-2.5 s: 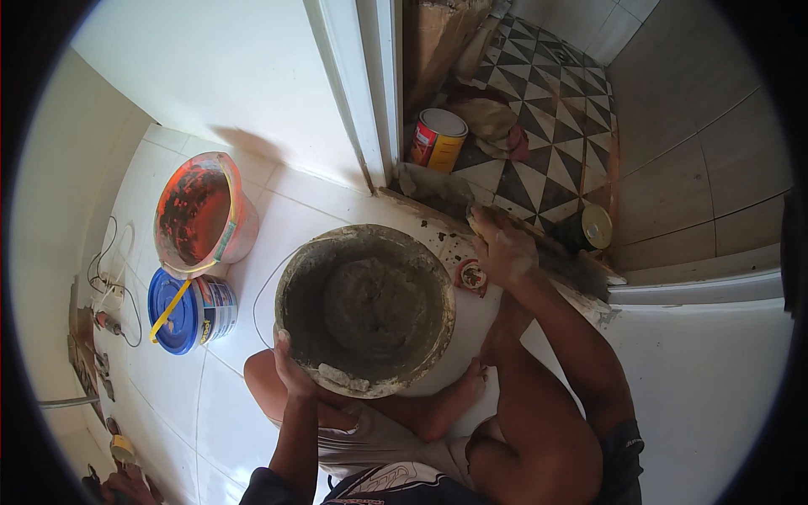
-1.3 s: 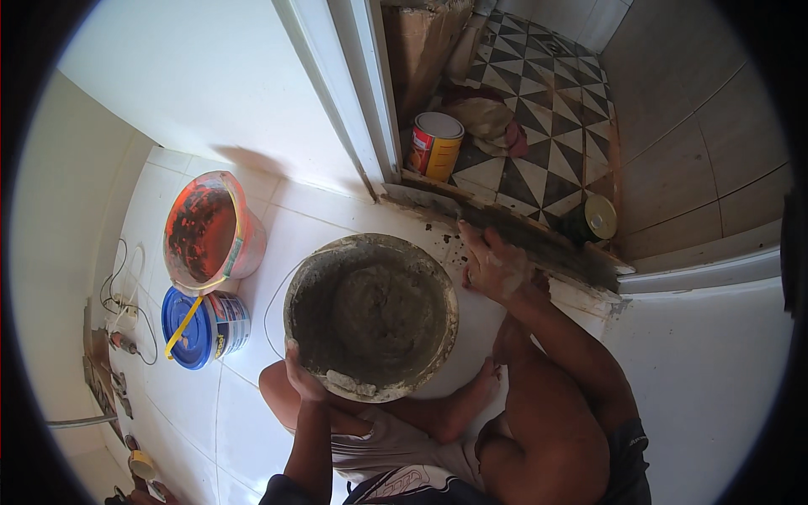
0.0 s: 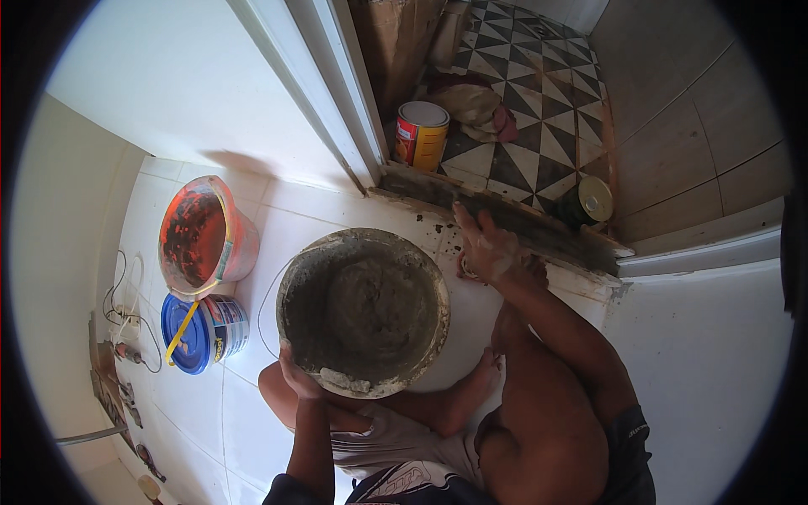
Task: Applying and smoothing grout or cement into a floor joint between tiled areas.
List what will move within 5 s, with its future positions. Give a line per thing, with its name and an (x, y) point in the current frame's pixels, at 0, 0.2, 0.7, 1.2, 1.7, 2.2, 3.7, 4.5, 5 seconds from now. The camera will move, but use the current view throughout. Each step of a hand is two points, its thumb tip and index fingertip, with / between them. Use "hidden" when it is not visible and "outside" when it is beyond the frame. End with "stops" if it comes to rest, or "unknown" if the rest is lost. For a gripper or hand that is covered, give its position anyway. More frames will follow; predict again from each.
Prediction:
cement-coated bucket: (362, 313) (363, 313) (363, 313) (362, 314) (362, 313) hidden (400, 302) (437, 291) (386, 292)
square-bladed trowel: (448, 202) (446, 200) (439, 201) (440, 201) (455, 206) (475, 214) (483, 243) (451, 329) (511, 245)
right hand: (472, 242)/(460, 206) (466, 249)/(457, 205) (460, 243)/(451, 206) (459, 245)/(453, 206) (473, 244)/(468, 211) (495, 250)/(488, 218) (537, 297)/(537, 253) (498, 343)/(488, 337) (559, 295)/(545, 278)

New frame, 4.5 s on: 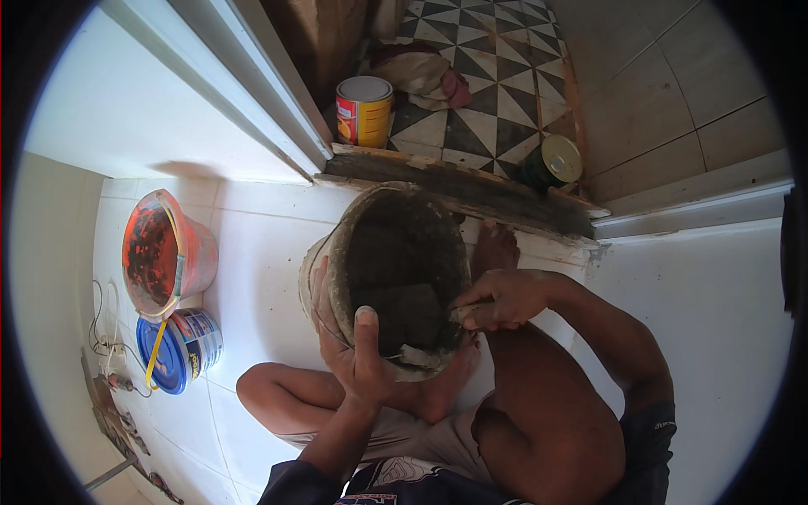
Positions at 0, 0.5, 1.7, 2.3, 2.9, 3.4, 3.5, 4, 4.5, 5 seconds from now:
cement-coated bucket: (389, 280) (343, 284) (321, 304) (311, 303) (314, 303) (311, 302) (313, 303) (314, 303) (316, 302) (379, 286)
square-bladed trowel: (417, 314) (471, 217) (481, 202) (502, 211) (499, 206) (481, 207) (486, 208) (534, 221) (533, 215) (437, 237)
left hand: (364, 313)/(336, 267) (251, 321)/(264, 292) (245, 352)/(254, 332) (243, 348)/(249, 331) (247, 350)/(248, 334) (244, 346)/(251, 329) (247, 347)/(247, 332) (242, 351)/(247, 334) (247, 350)/(245, 332) (343, 334)/(302, 298)
right hand: (468, 325)/(459, 317) (530, 266)/(512, 249) (509, 243)/(509, 215) (519, 252)/(523, 224) (520, 249)/(525, 219) (499, 257)/(506, 227) (509, 261)/(517, 232) (549, 266)/(559, 244) (550, 262)/(560, 239) (495, 279)/(489, 248)

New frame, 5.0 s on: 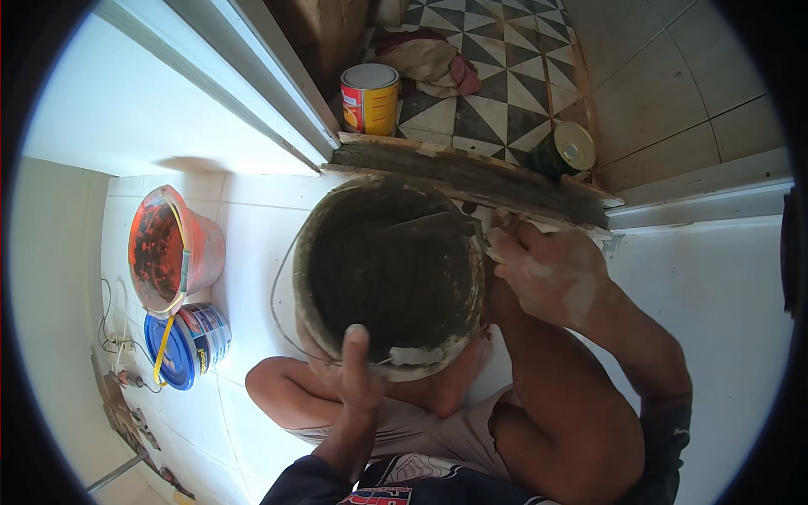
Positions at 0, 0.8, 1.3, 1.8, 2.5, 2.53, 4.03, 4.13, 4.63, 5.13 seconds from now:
cement-coated bucket: (389, 278) (409, 271) (363, 272) (335, 294) (375, 305) stops
square-bladed trowel: (448, 227) (443, 300) (579, 236) (619, 236) (595, 238) (596, 238) (630, 252) (634, 233) (445, 297) (386, 270)
left hand: (351, 328)/(309, 292) (388, 320)/(343, 284) (290, 325)/(287, 294) (284, 349)/(274, 325) (405, 216)/(400, 148) (430, 203)/(426, 142) (483, 192)/(473, 158) (485, 193)/(472, 159) (488, 143)/(464, 150) (484, 182)/(466, 160)
right hand: (508, 271)/(502, 238) (513, 311)/(503, 310) (607, 293)/(598, 280) (625, 287)/(636, 267) (544, 250)/(557, 237) (529, 237)/(542, 226) (602, 300)/(611, 291) (607, 289)/(618, 276) (547, 308)/(538, 274) (542, 162)/(562, 126)

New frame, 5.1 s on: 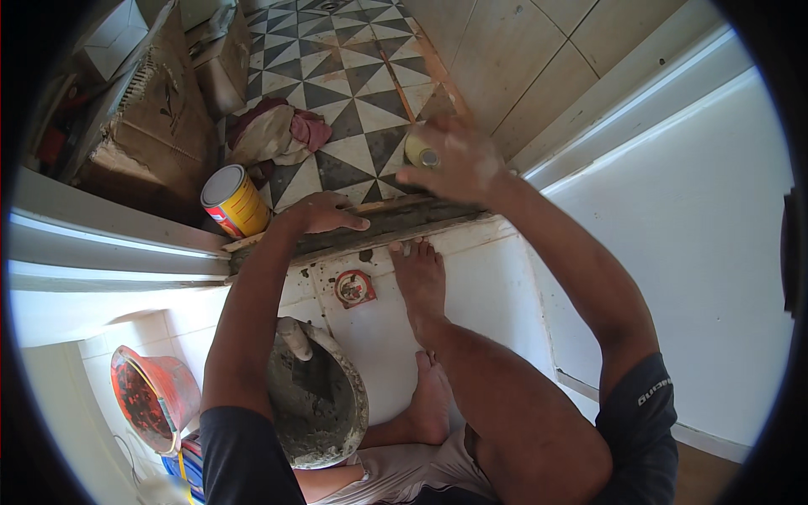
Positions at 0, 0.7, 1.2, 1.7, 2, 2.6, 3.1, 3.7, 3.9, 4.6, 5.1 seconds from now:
dark green can with pale yellow top: (423, 154) (415, 162) (417, 158) (418, 157) (421, 154) (355, 174) (359, 172) (368, 167) (368, 165) (396, 161) (403, 147)
left hand: (365, 228)/(347, 209) (359, 228)/(348, 212) (358, 230)/(349, 210) (359, 232)/(350, 213) (360, 233)/(349, 212) (364, 230)/(336, 192) (365, 229)/(335, 187) (367, 229)/(347, 195) (366, 228)/(343, 195) (370, 233)/(353, 219) (374, 239)/(362, 224)
right hand: (398, 190)/(406, 140) (417, 187)/(414, 124) (406, 188)/(413, 120) (405, 167)/(433, 115) (405, 181)/(433, 120) (355, 203)/(363, 135) (351, 180)/(365, 133) (356, 191)/(379, 129) (362, 193)/(381, 124) (373, 164)/(364, 105) (233, 230)/(246, 168)

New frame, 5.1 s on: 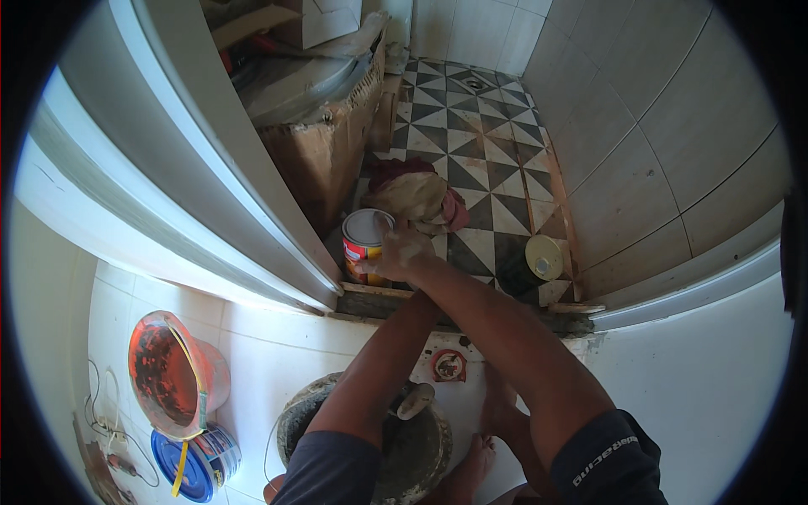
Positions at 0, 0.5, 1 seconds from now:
left hand: (478, 328)/(464, 309) (490, 317)/(477, 295) (488, 314)/(458, 311)
right hand: (357, 270)/(385, 217) (371, 245)/(393, 196) (500, 210)/(503, 174)

